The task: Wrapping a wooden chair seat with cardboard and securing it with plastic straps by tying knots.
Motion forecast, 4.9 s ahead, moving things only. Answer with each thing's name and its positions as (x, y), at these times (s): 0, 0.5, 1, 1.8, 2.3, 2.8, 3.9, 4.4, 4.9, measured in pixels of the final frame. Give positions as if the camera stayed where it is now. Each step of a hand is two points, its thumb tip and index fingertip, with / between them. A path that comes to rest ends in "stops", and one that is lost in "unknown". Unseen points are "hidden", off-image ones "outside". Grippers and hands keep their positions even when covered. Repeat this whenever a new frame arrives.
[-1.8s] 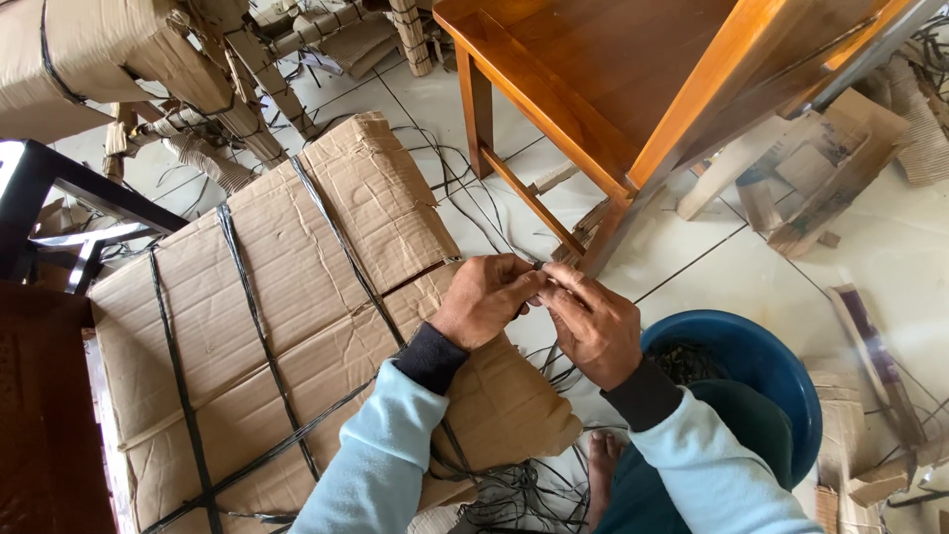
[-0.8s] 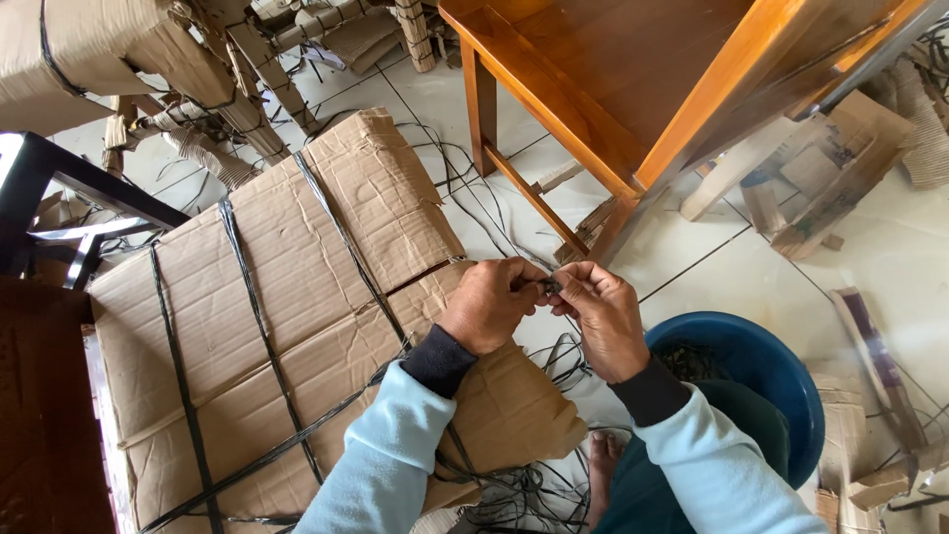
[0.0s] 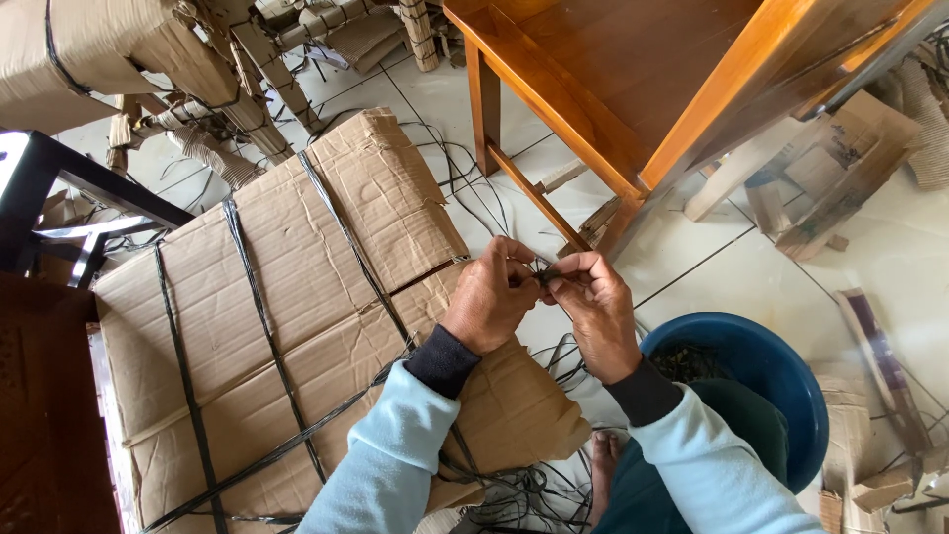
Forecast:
left hand: (533, 288)/(530, 266) (532, 287)/(530, 257) (536, 291)/(541, 279) (532, 284)/(537, 277) (529, 283)/(532, 262) (533, 282)/(536, 275) (540, 292)/(539, 275) (535, 301)/(544, 291) (533, 303)/(547, 296)
right hand: (551, 283)/(559, 267) (551, 280)/(567, 261) (552, 279)/(572, 258) (546, 279)/(549, 270) (544, 282)/(543, 276) (549, 281)/(546, 275) (553, 267)/(552, 273) (559, 257)/(557, 266) (564, 254)/(562, 263)

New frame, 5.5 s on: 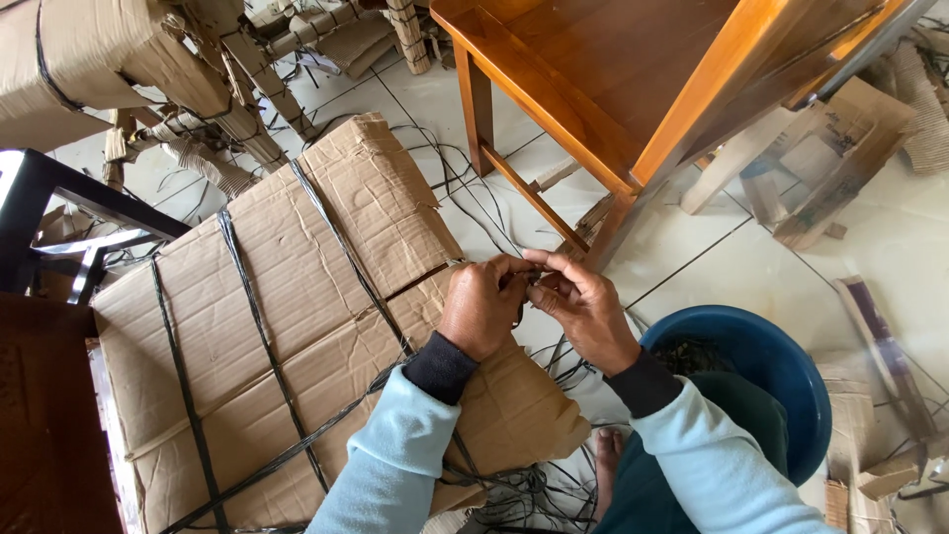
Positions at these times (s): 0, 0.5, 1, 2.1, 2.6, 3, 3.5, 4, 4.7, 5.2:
black plastic strap with knotted end: (534, 274) (539, 275) (544, 282) (521, 251) (502, 262) (510, 276) (467, 279) (474, 272) (253, 360) (353, 328)
left hand: (524, 283)/(535, 273) (531, 291)/(539, 282) (532, 293)/(535, 296) (523, 264)/(523, 265) (493, 234)/(509, 217) (492, 253)/(514, 258) (436, 227)/(458, 230) (454, 227)/(474, 232) (425, 285)/(433, 276) (400, 356)/(400, 376)
right hand: (526, 294)/(528, 252) (527, 283)/(521, 262) (552, 259)/(548, 267) (502, 314)/(505, 302) (500, 285)/(496, 290) (544, 232)/(523, 239) (492, 303)/(477, 297) (294, 438)/(285, 423) (236, 367)/(242, 358) (358, 301)/(382, 306)

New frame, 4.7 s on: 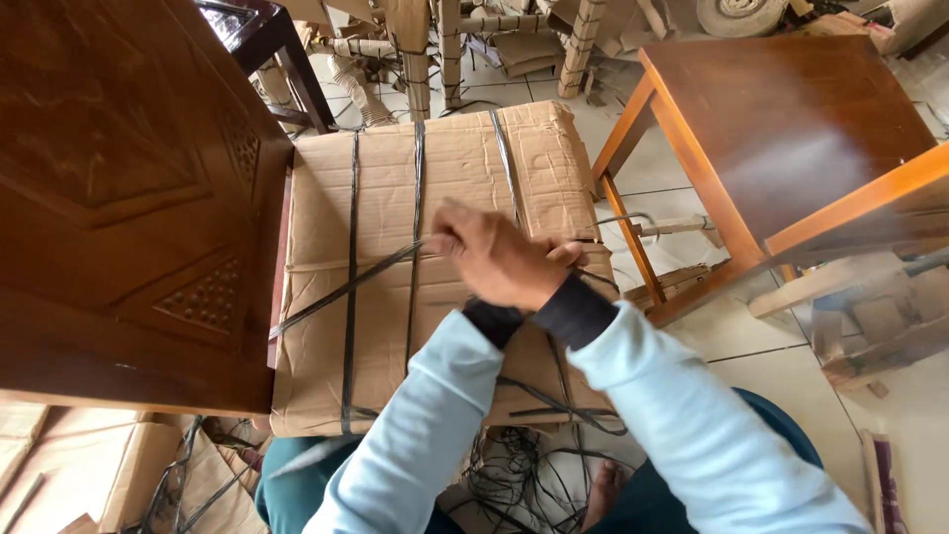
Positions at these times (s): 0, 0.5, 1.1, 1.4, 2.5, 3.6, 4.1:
black plastic strap with knotted end: (420, 248) (529, 247) (565, 265) (559, 264) (581, 293) (610, 278) (609, 283)
left hand: (563, 248)/(568, 244) (562, 281)/(552, 299) (559, 232)/(564, 250) (542, 235)/(545, 254) (574, 308)/(560, 317) (612, 246)/(605, 281) (619, 228)/(611, 259)
right hand: (435, 239)/(434, 237) (541, 228)/(553, 240) (577, 282)/(581, 275) (576, 291)/(581, 278) (596, 286)/(605, 282) (610, 282)/(608, 302) (615, 286)/(610, 308)

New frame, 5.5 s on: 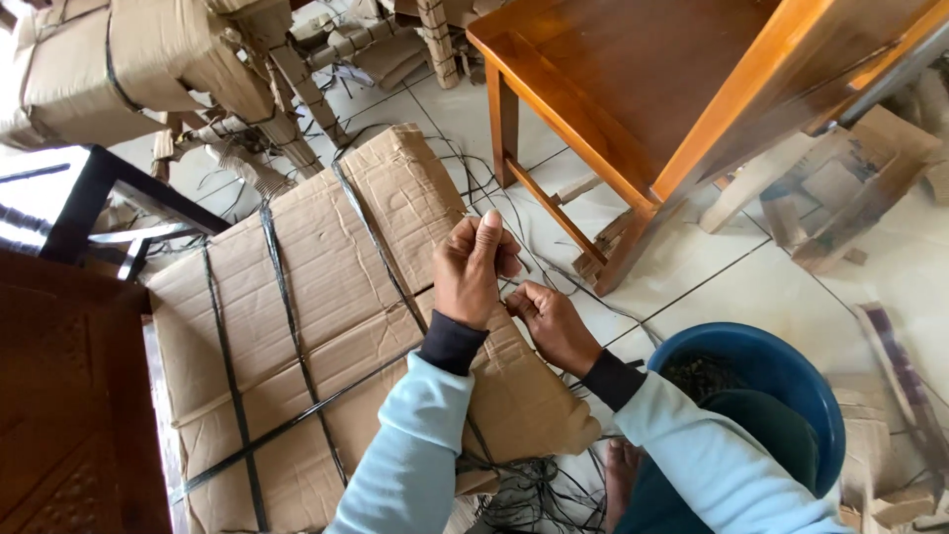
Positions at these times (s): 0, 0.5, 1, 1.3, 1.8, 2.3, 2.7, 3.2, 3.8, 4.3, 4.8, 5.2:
black plastic strap with knotted end: (501, 301) (426, 346) (521, 292) (516, 298) (507, 304) (517, 299) (509, 282) (506, 294) (500, 302) (501, 306) stops
left hand: (493, 214)/(507, 244) (542, 240)/(544, 244) (516, 303)/(513, 294) (517, 308)/(509, 302) (500, 293)/(502, 295) (502, 299)/(503, 292) (508, 298)/(502, 296) (502, 291)/(497, 291) (494, 303)/(495, 291) (492, 300)/(498, 281) (502, 293)/(511, 284) (507, 293)/(518, 279)
right hand: (511, 296)/(506, 312) (519, 307)/(512, 299) (517, 292)/(520, 307) (520, 292)/(517, 300) (513, 308)/(513, 310) (532, 293)/(537, 310) (507, 265)/(504, 271) (522, 306)/(514, 306) (519, 309)/(512, 313) (516, 312)/(513, 320) (504, 302)/(494, 290) (497, 301)/(492, 295)

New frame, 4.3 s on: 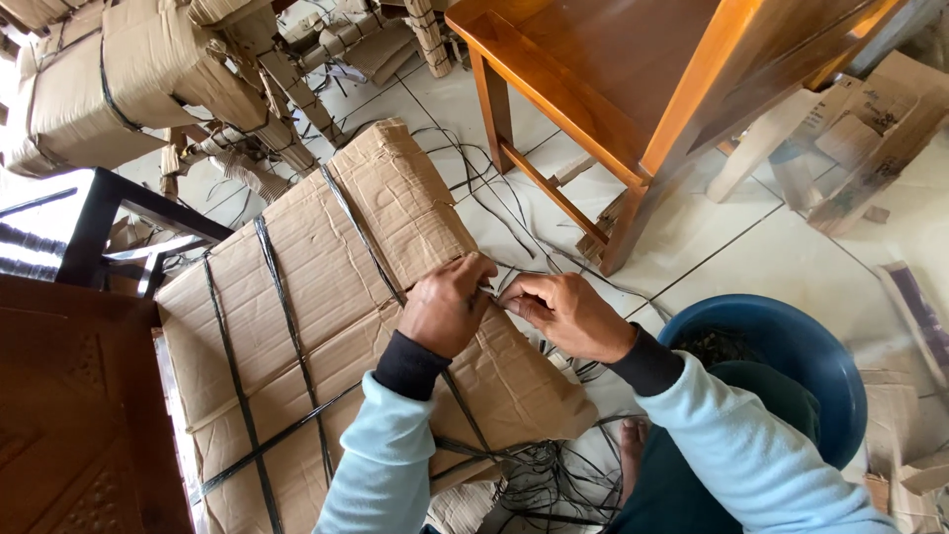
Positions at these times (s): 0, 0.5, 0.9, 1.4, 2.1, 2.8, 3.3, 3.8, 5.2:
left hand: (487, 293)/(492, 273) (494, 286)/(503, 276) (498, 285)/(510, 270) (492, 284)/(499, 271) (489, 284)/(495, 273) (458, 384)/(428, 354) (369, 517)/(318, 508) outside (441, 517)/(427, 484)
right hand: (510, 304)/(507, 312) (499, 293)/(489, 282) (492, 293)/(486, 287) (500, 293)/(498, 288) (512, 289)/(511, 289) (512, 297)/(507, 279) (530, 296)/(520, 289) (532, 301)/(520, 294) (524, 306)/(515, 295)

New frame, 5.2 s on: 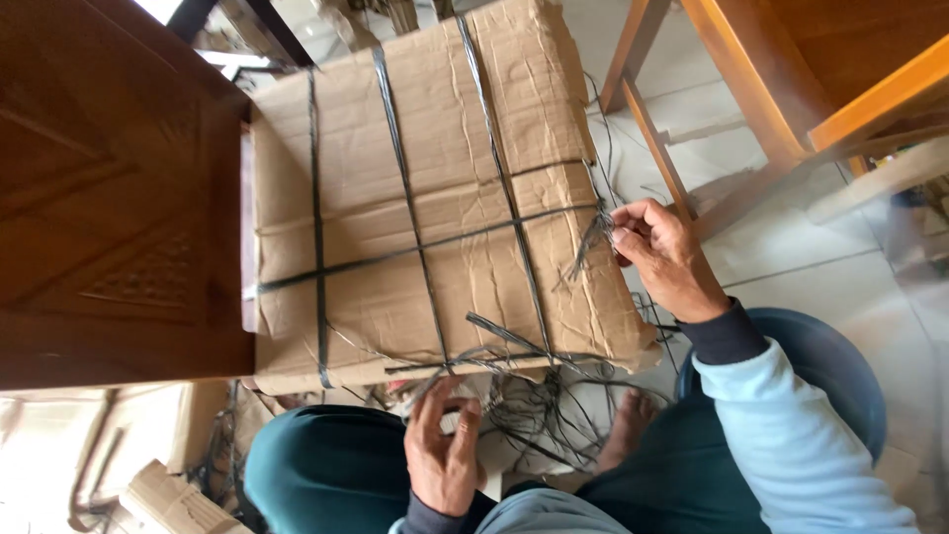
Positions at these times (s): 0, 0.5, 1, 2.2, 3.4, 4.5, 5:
black plastic strap with knotted end: (596, 212) (587, 217) (583, 228) stops
black plastic strap length: hidden hidden (580, 374) (677, 332) (627, 523) (533, 298) (482, 324)
left hand: (474, 413)/(463, 382) (534, 498)/(542, 472) (545, 496)/(544, 469) (558, 497)/(557, 465) outside/(657, 505) (492, 335)/(502, 302) (457, 329)/(490, 330)
right hand: (617, 240)/(609, 228) (634, 278)/(618, 267) (594, 369)/(591, 364) (685, 340)/(678, 324) (697, 520)/(672, 422) (612, 282)/(601, 295) (486, 346)/(492, 345)

